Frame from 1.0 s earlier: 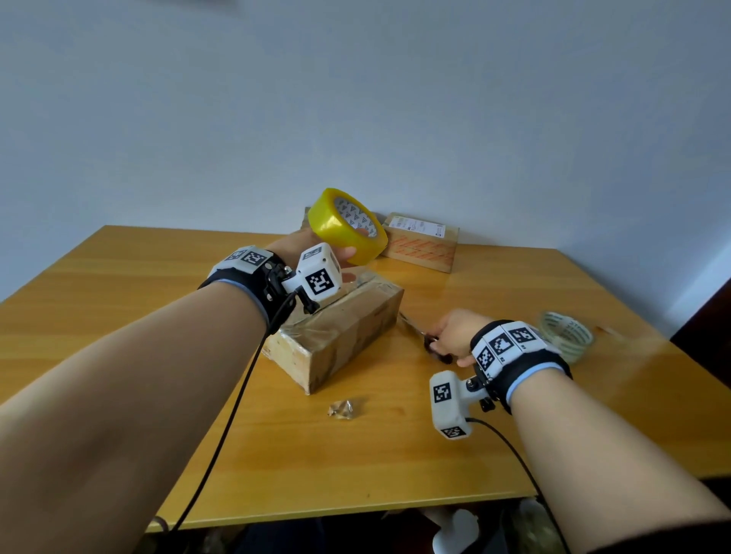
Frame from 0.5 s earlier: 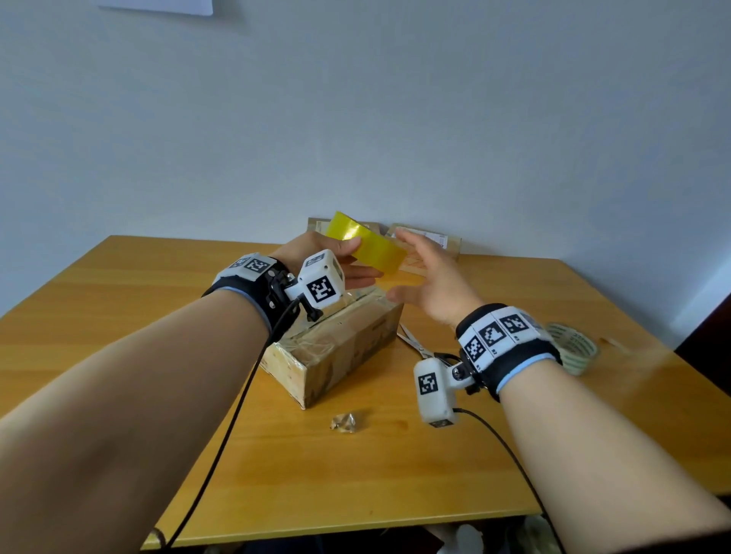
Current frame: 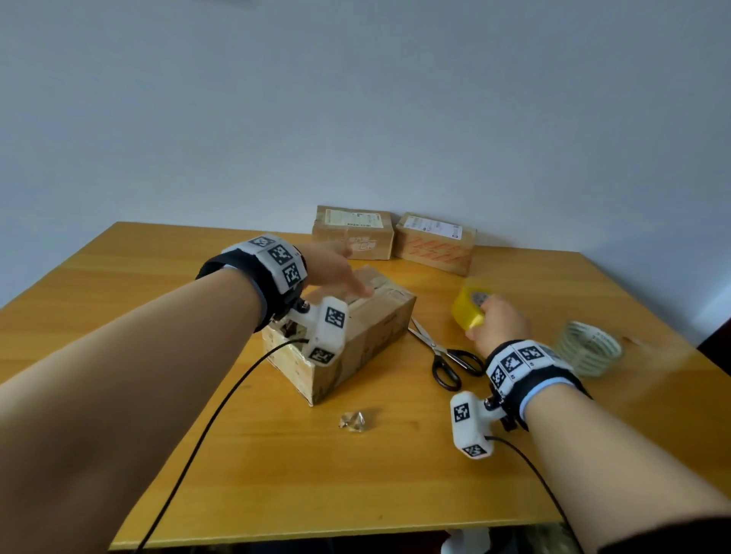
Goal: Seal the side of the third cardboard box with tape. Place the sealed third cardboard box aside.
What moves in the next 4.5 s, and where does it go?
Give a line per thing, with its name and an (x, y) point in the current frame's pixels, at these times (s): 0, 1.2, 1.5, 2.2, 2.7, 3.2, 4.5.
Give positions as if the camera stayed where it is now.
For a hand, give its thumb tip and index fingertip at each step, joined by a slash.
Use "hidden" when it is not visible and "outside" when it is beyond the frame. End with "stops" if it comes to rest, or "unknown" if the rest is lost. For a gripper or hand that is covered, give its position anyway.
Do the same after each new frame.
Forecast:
yellow tape roll: (471, 308) (488, 314) stops
long taped cardboard box with white label: (346, 334) (339, 314) (329, 314) (341, 317) (354, 309) (363, 259) (314, 285)
left hand: (369, 295)/(351, 259) (332, 320)/(296, 266) (331, 327)/(309, 275) (319, 289)/(308, 276) (317, 281)/(311, 259) (390, 294)/(357, 169) (313, 334)/(294, 237)
right hand: (470, 329)/(484, 311) (361, 259)/(382, 280) (319, 277)/(335, 274) (368, 262)/(393, 275) (402, 253)/(406, 266) (384, 168)/(386, 188) (300, 220)/(307, 240)

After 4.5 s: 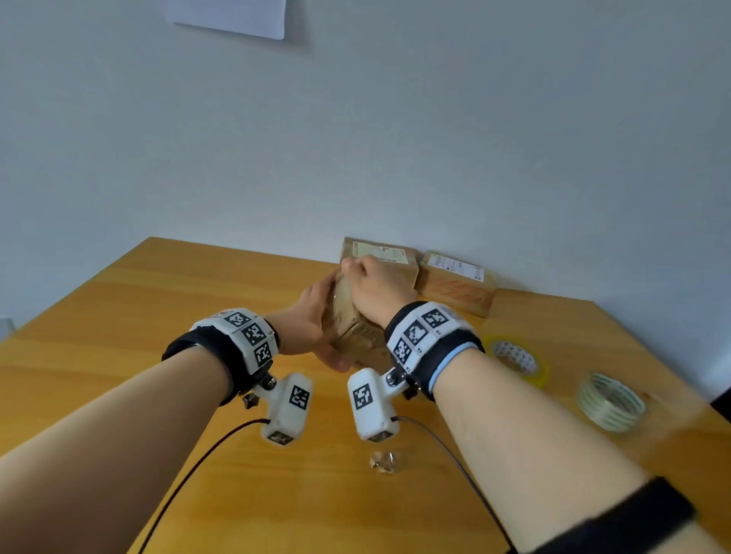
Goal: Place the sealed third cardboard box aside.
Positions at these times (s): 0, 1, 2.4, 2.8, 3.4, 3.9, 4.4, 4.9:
long taped cardboard box with white label: (356, 320) (349, 354) (369, 361) (372, 361) (316, 304) (262, 265) (272, 252) (295, 253)
left hand: (350, 368)/(334, 270) (320, 389)/(323, 308) (371, 401)/(368, 305) (366, 400)/(369, 303) (309, 319)/(332, 290) (289, 294)/(285, 293) (296, 278)/(293, 260) (308, 283)/(326, 248)
right hand: (346, 255)/(347, 274) (340, 313)/(344, 301) (415, 303)/(413, 321) (421, 306)/(414, 322) (369, 309)/(376, 308) (313, 273)/(312, 276) (356, 266)/(339, 289) (370, 250)/(350, 267)

